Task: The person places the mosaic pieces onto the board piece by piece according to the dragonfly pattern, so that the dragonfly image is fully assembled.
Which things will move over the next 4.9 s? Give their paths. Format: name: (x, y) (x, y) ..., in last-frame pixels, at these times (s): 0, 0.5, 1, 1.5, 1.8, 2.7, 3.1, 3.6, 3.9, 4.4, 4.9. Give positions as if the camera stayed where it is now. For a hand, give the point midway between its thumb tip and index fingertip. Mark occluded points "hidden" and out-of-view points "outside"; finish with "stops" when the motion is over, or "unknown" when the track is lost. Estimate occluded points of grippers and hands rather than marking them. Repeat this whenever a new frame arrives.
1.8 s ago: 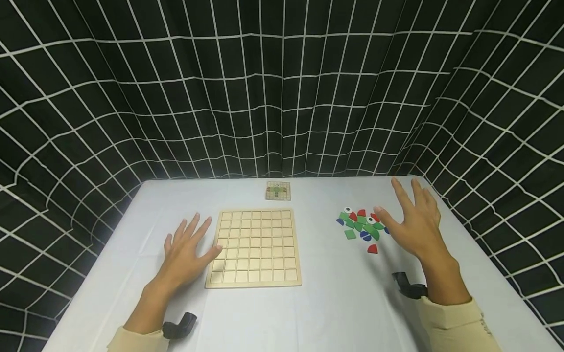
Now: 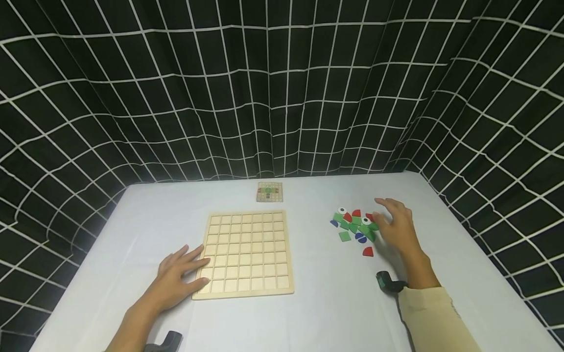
white round eye piece: (366, 221) (366, 221) (366, 221) (365, 222) (366, 223) (359, 211) (343, 207) (300, 206) (276, 206) (253, 206) (239, 209)
right hand: (382, 206) (376, 217) (375, 222) (373, 223) (370, 224) (363, 212) (347, 208) (305, 207) (282, 207) (259, 206) (244, 209)

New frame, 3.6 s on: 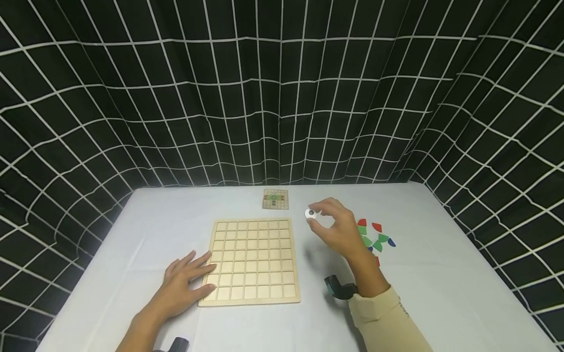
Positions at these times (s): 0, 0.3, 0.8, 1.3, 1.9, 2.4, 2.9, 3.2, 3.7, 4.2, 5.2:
white round eye piece: (310, 213) (287, 213) (264, 211) (248, 214) (244, 226) (244, 232) stops
right hand: (314, 214) (292, 214) (268, 212) (252, 215) (247, 227) (247, 233) (244, 234) (245, 233) (246, 228) (267, 209) (343, 195)

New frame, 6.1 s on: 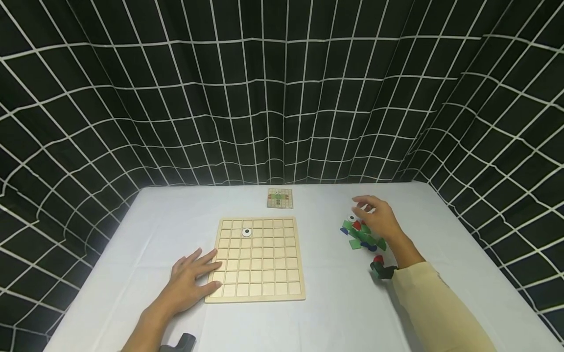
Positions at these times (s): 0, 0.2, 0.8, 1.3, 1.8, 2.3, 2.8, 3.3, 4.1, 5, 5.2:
white round eye piece: (352, 218) (352, 218) (352, 218) (352, 218) (352, 217) (352, 218) (354, 218) (355, 209) (340, 209) (289, 213) (278, 214)
right hand: (360, 205) (361, 209) (358, 214) (359, 216) (359, 217) (356, 217) (358, 218) (360, 210) (347, 208) (294, 212) (282, 214)

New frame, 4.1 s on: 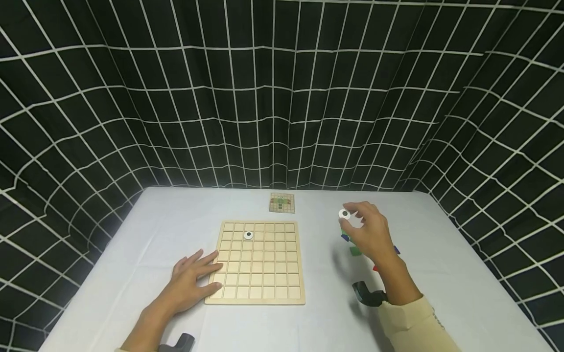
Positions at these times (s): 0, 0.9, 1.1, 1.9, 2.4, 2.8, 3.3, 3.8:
white round eye piece: (344, 214) (294, 216) (282, 217) (259, 222) (259, 229) (260, 233) stops
right hand: (350, 214) (297, 216) (285, 217) (262, 221) (262, 230) (262, 233) (261, 236) (265, 229)

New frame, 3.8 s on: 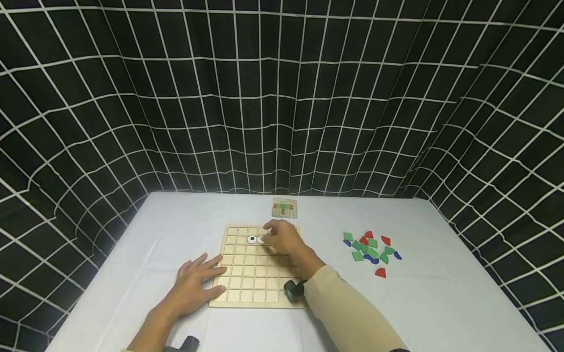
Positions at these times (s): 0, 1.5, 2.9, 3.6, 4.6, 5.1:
right hand: (268, 233) (366, 221) (370, 245) (363, 255) (365, 254) (360, 244)

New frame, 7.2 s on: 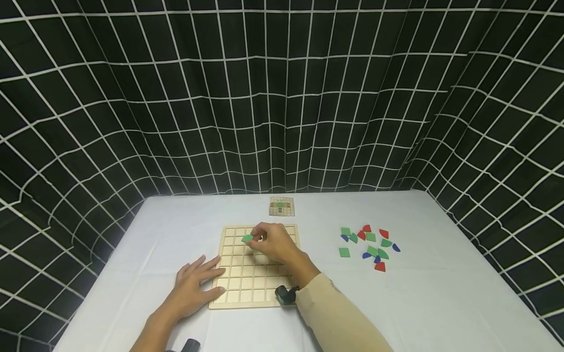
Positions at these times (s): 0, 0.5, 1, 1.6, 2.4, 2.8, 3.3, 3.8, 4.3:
right hand: (254, 240) (256, 246) (257, 250) (255, 251) (268, 234) (295, 230) (330, 222) (359, 216) (363, 226)

